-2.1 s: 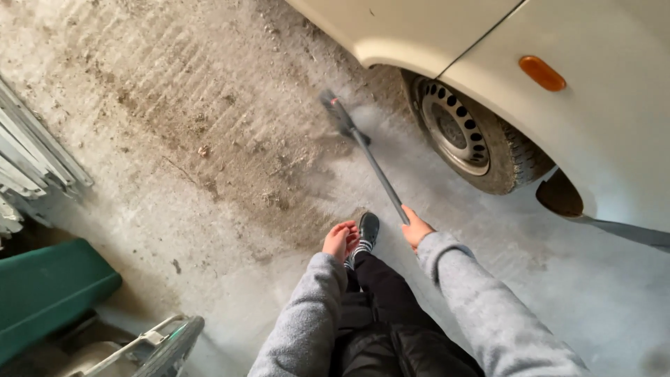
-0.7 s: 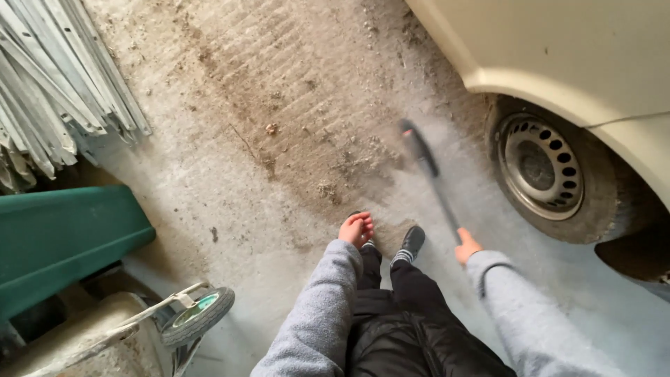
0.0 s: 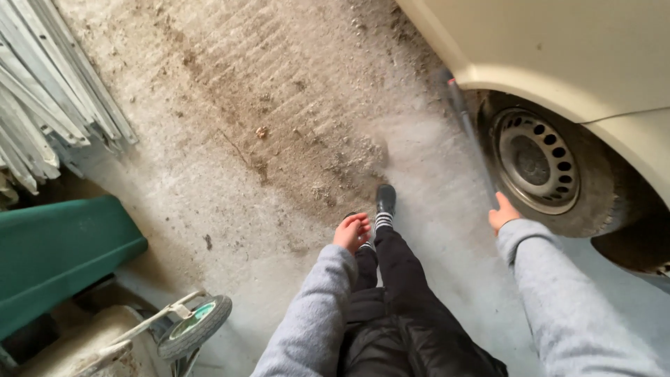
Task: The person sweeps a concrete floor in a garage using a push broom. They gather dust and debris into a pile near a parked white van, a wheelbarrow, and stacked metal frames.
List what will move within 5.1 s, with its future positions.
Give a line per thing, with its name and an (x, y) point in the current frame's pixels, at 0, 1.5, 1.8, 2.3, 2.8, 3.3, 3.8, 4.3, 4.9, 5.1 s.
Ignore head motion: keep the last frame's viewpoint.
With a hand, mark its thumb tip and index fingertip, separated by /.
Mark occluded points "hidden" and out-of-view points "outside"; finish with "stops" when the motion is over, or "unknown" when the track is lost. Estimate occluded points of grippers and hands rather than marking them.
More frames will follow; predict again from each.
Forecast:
grey long-handled push broom: (472, 138) (375, 147) (332, 181) (343, 233) (379, 267) (396, 310) (407, 270) (398, 313) (393, 346) (394, 305)
left hand: (361, 221)/(366, 212) (379, 210)/(382, 202) (386, 197)/(396, 199) (348, 221)/(357, 221) (328, 243)/(327, 246) (362, 291)/(368, 288) (373, 221)/(375, 225) (370, 267)/(359, 260) (380, 313)/(365, 299) (389, 260)/(381, 265)
right hand: (490, 211)/(498, 192) (426, 219)/(428, 204) (389, 232)/(395, 209) (425, 244)/(407, 250) (480, 341)/(483, 322) (428, 361)/(450, 354) outside/(503, 365) outside outside outside/(448, 361)

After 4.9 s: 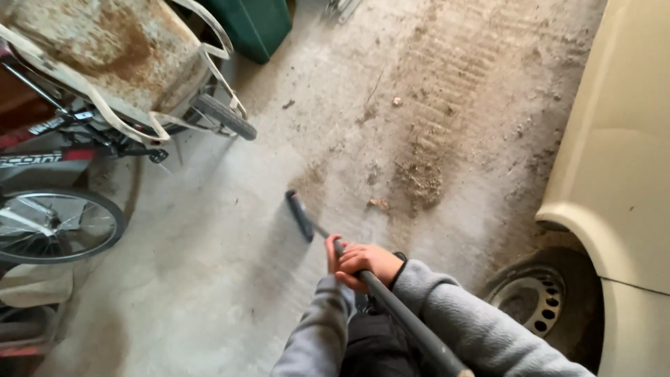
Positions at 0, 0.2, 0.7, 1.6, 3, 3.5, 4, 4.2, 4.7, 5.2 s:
grey long-handled push broom: (340, 249) (374, 233) (383, 205) (374, 184) (305, 152) (319, 145) (305, 131) (285, 129) (335, 86) (287, 82)
left hand: (341, 244)/(340, 231) (388, 229)/(378, 227) (389, 197)/(380, 199) (386, 188)/(379, 186) (324, 162)/(313, 162) (344, 158)/(335, 155) (319, 144)/(314, 144) (301, 148)/(294, 146) (352, 104)/(345, 104) (301, 107)/(293, 105)
right hand: (334, 275)/(352, 280) (368, 256)/(388, 265) (392, 221)/(411, 238) (367, 184)/(389, 197) (293, 151)/(312, 158) (300, 137)/(312, 143) (290, 125)/(303, 132) (273, 114)/(290, 123) (324, 72)/(340, 79) (280, 53)/(296, 60)

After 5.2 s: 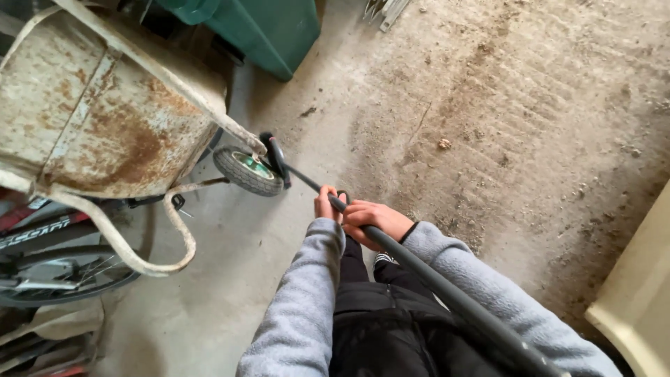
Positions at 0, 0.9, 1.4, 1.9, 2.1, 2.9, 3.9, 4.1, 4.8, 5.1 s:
grey long-handled push broom: (336, 202) (305, 144) (381, 125) (354, 121) (395, 130) (399, 155) (404, 199) (426, 205) (431, 219) (441, 226)
left hand: (343, 196)/(334, 197) (317, 152)/(309, 146) (397, 133)/(390, 133) (360, 131)/(356, 126) (403, 146)/(399, 137) (404, 165)/(399, 156) (409, 197)/(402, 192) (431, 200)/(422, 197) (433, 215)/(425, 209) (442, 218)/(432, 212)
right hand: (343, 228)/(362, 234) (300, 152)/(318, 163) (367, 132)/(384, 152) (350, 120)/(361, 137) (390, 128)/(397, 148) (401, 157)/(409, 176) (405, 225)/(415, 240) (425, 240)/(437, 259) (435, 257)/(444, 269) (451, 273)/(463, 290)

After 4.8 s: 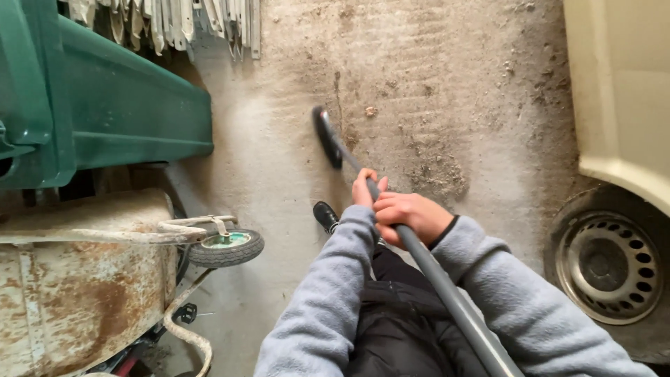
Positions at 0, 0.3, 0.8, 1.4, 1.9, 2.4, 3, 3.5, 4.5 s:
grey long-handled push broom: (374, 190) (378, 192) (373, 213) (369, 195) (370, 151) (336, 133) (349, 80) (298, 111) (345, 98)
left hand: (386, 180)/(376, 179) (388, 180)/(377, 180) (369, 198)/(372, 202) (377, 184)/(367, 183) (371, 139)/(371, 145) (351, 141)/(340, 137) (372, 91)/(359, 90) (316, 126)/(306, 123) (361, 116)/(350, 110)
right hand: (376, 227)/(391, 231) (389, 234)/(407, 242) (383, 239)/(399, 243) (386, 226)/(406, 233) (373, 159)/(390, 173) (332, 131)/(354, 145) (334, 78)/(350, 94) (290, 85)/(305, 101) (339, 83)/(349, 101)

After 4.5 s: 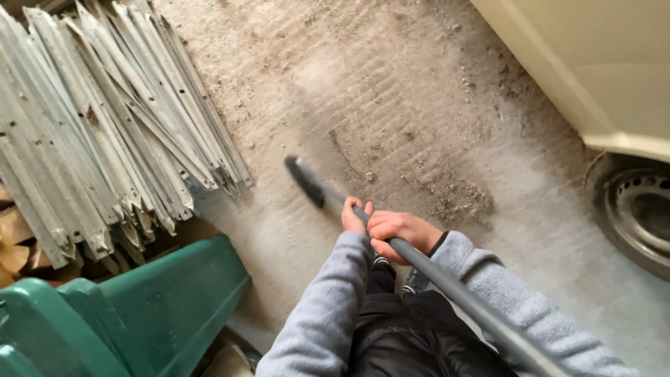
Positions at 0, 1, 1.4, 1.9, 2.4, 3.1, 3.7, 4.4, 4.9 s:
grey long-handled push broom: (360, 214) (404, 232) (477, 261) (498, 268) (440, 283) (408, 294) (388, 295) (364, 271) (333, 205)
left hand: (371, 201)/(360, 203) (412, 215)/(399, 211) (459, 254)/(459, 229) (478, 277)/(485, 266) (467, 321)/(460, 313) (427, 327)/(422, 321) (397, 319)/(389, 320) (376, 287)/(372, 286) (325, 222)/(321, 223)
right hand: (369, 242)/(384, 248) (417, 276)/(429, 286) (479, 281)/(483, 295) (490, 277)/(494, 284) (435, 279)/(439, 274) (397, 282)/(407, 286) (373, 277)/(379, 279) (357, 262)/(363, 261) (323, 200)/(327, 199)

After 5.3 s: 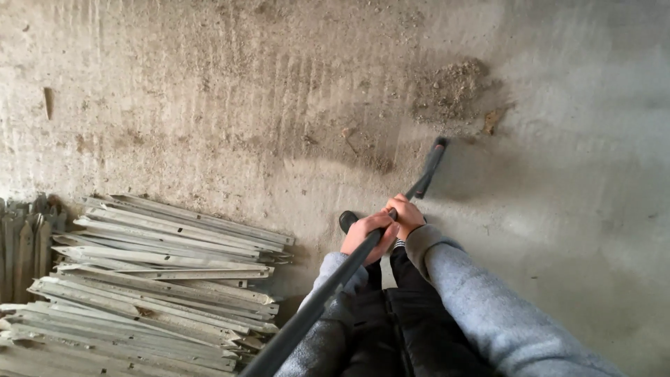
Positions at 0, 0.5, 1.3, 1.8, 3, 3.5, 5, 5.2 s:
grey long-handled push broom: (389, 217) (343, 201) (327, 207) (315, 211) (375, 199) (491, 185) (472, 137) (505, 135)
left hand: (393, 228)/(392, 234) (352, 221)/(344, 229) (323, 221)/(319, 237) (316, 223)/(314, 237) (373, 208)/(368, 221) (521, 193)/(508, 204) (506, 140)/(489, 160) (540, 136)/(532, 143)
right hand: (385, 216)/(389, 214) (336, 204)/(339, 199) (320, 207)/(328, 207) (310, 213)/(315, 211) (364, 190)/(373, 195) (469, 175)/(475, 180) (436, 147)/(442, 144) (473, 135)/(480, 137)

